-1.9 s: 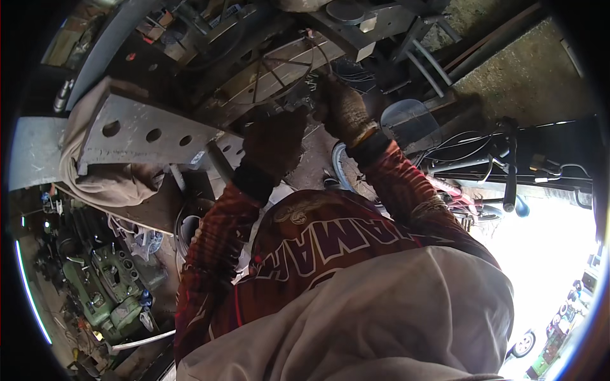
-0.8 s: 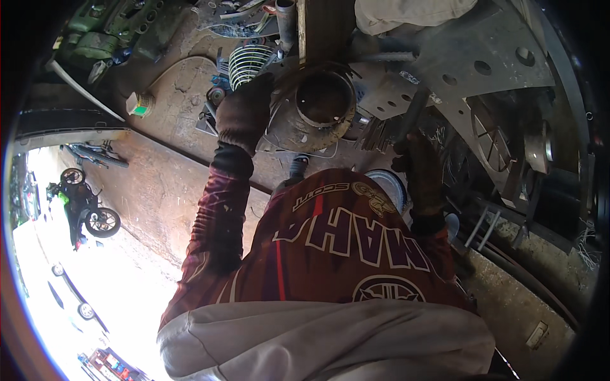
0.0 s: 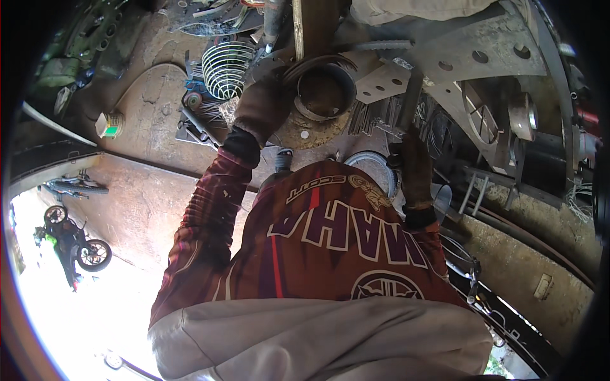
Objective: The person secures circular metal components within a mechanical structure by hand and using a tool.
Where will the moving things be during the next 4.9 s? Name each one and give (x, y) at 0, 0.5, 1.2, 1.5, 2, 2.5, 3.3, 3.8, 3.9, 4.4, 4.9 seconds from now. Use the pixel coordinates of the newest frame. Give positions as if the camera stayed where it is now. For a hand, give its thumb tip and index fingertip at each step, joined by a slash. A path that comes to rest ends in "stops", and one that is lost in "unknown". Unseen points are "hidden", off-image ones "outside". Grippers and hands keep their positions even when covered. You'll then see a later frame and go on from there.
thin flat metal strip: hidden hidden hidden hidden hidden hidden (392, 172) (455, 198) (466, 177) (475, 156) (482, 155)
left hand: (294, 85)/(287, 69) (296, 88)/(284, 68) (288, 90)/(270, 63) (278, 91)/(258, 53) (480, 132)/(499, 117) (470, 112)/(478, 103) (473, 123)/(484, 107) (473, 119)/(478, 103) (470, 104)/(471, 89) (479, 102)/(470, 88) (482, 102)/(475, 88)
right hand: (410, 137)/(401, 134) (395, 152)/(388, 150) (390, 154)/(380, 154) (390, 160)/(380, 160) (375, 167)/(366, 164) (376, 137)/(377, 138) (364, 199)/(367, 193) (426, 215)/(428, 205) (426, 207)/(440, 194) (460, 188)/(475, 173) (463, 186)/(469, 174)

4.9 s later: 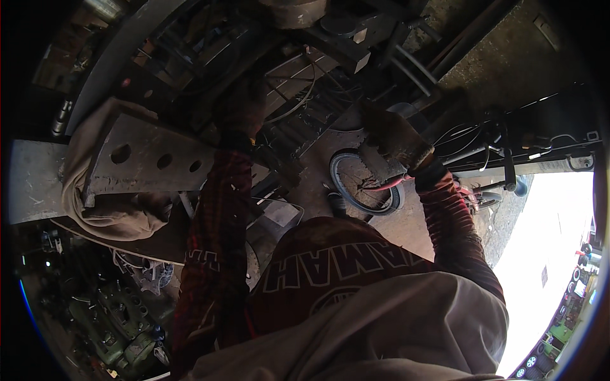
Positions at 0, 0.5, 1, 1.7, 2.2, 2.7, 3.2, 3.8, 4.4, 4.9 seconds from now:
thin flat metal strip: (337, 84) (318, 97) (324, 84) (319, 73) (315, 70) (315, 66) (306, 56) (301, 54) (324, 110) (338, 83)
left hand: (262, 79)/(251, 76) (266, 81)/(252, 80) (267, 83)/(253, 76) (267, 83)/(255, 78) (264, 84)/(253, 81) (270, 87)/(260, 79) (264, 85)/(256, 75) (266, 86)/(259, 82) (302, 138)/(297, 124) (360, 149)/(347, 118)
right hand: (367, 130)/(359, 109) (296, 154)/(297, 132) (328, 139)/(325, 117) (321, 112)/(316, 95) (305, 115)/(306, 103) (316, 100)/(310, 97) (296, 111)/(292, 103) (317, 79)/(298, 84) (316, 175)/(322, 148) (342, 101)/(337, 113)

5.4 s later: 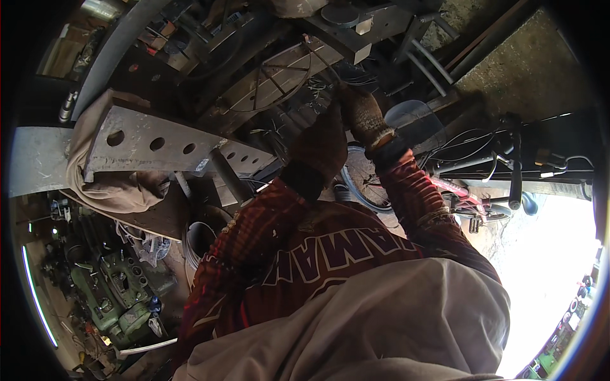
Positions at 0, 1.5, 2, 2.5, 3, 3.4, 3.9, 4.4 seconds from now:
thin flat metal strip: (336, 76) (308, 60) (312, 73) (315, 61) (312, 61) (306, 70) (307, 88) (319, 94)
left hand: (337, 128)/(334, 103) (283, 111)/(289, 89) (304, 94)/(298, 84) (309, 101)/(303, 82) (313, 89)/(304, 75) (301, 95)/(299, 76) (281, 113)/(286, 100) (304, 120)/(304, 111)
right hand: (338, 114)/(333, 93) (296, 62)/(291, 62) (318, 64)/(301, 68) (302, 81)/(300, 73) (310, 72)/(297, 71) (304, 94)/(298, 78) (311, 84)/(307, 72) (317, 82)/(317, 77)

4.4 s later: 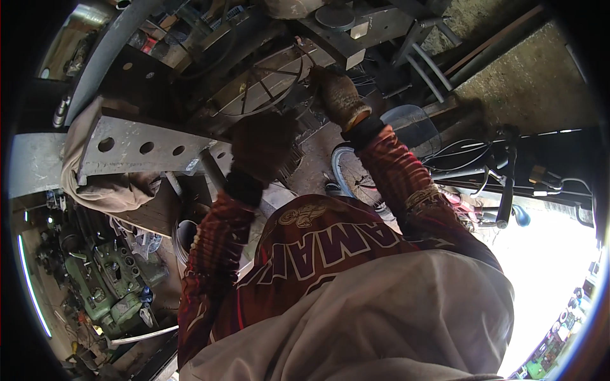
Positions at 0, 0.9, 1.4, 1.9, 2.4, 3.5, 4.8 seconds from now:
thin flat metal strip: (313, 97) (326, 75) (313, 82) (315, 77) (165, 177) (182, 227) hidden
left hand: (294, 125)/(295, 115) (306, 131)/(305, 106) (284, 130)/(288, 120) (281, 134)/(285, 121) (174, 231)/(175, 223) (196, 248)/(186, 239) (253, 94)/(247, 75)
right hand: (311, 84)/(312, 79) (320, 88)/(316, 95) (299, 97)/(301, 93) (303, 90)/(296, 92) (274, 131)/(270, 129) (270, 176)/(274, 176) (311, 160)/(310, 168)

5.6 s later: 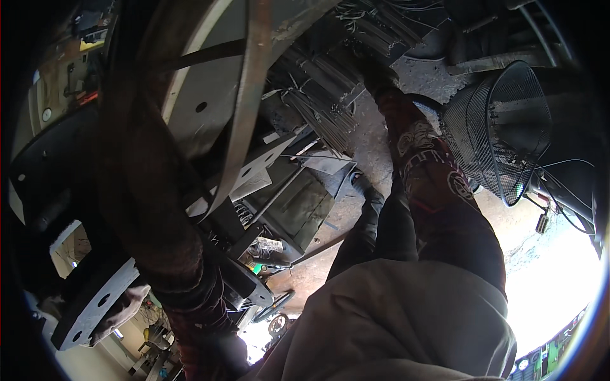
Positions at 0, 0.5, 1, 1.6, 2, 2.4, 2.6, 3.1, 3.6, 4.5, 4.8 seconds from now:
thin flat metal strip: hidden hidden (365, 93) (494, 251) (435, 139) (436, 47) (432, 22) (347, 36) (362, 10) outside outside
left hand: (143, 121)/(126, 81) (142, 126)/(140, 72) (186, 94)/(160, 62) (191, 62)/(175, 44) (145, 86)/(137, 58) (169, 70)/(176, 54) (167, 73)/(171, 53) (151, 69)/(170, 47) (163, 69)/(172, 50) (149, 98)/(137, 53) (161, 82)/(162, 54)
right hand: (366, 70)/(373, 65) (369, 71)/(376, 68) (374, 128)/(376, 135) (442, 323)/(429, 296) (460, 258)/(462, 227) (504, 180)/(501, 130) (495, 185)/(492, 145) (276, 206)/(283, 171) (402, 206)/(378, 149) (276, 136)/(286, 97) (253, 151)/(249, 117)

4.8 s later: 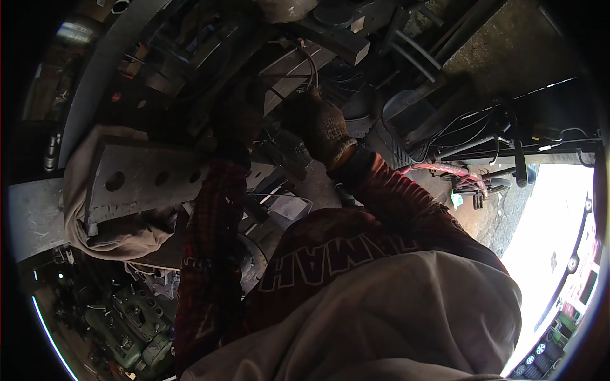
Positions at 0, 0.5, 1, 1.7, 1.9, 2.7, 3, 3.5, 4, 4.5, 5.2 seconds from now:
thin flat metal strip: (311, 61) (303, 52) (295, 45) (308, 90) (312, 108) (341, 84) (343, 85) (343, 91) (314, 75) (307, 68) (307, 78)
left hand: (261, 84)/(252, 77) (267, 85)/(258, 75) (264, 86)/(257, 82) (322, 110)/(312, 98) (288, 141)/(286, 130) (353, 146)/(337, 113) (349, 141)/(335, 106) (343, 141)/(339, 115) (285, 139)/(299, 116) (293, 123)/(293, 98) (302, 107)/(305, 83)
right hand: (286, 121)/(287, 108) (282, 107)/(285, 99) (295, 86)/(294, 80) (300, 131)/(297, 121) (304, 179)/(303, 150) (342, 105)/(339, 105) (341, 102)/(338, 97) (335, 83)/(324, 86) (323, 64)/(298, 72) (305, 58)/(297, 69) (293, 90)/(291, 87)

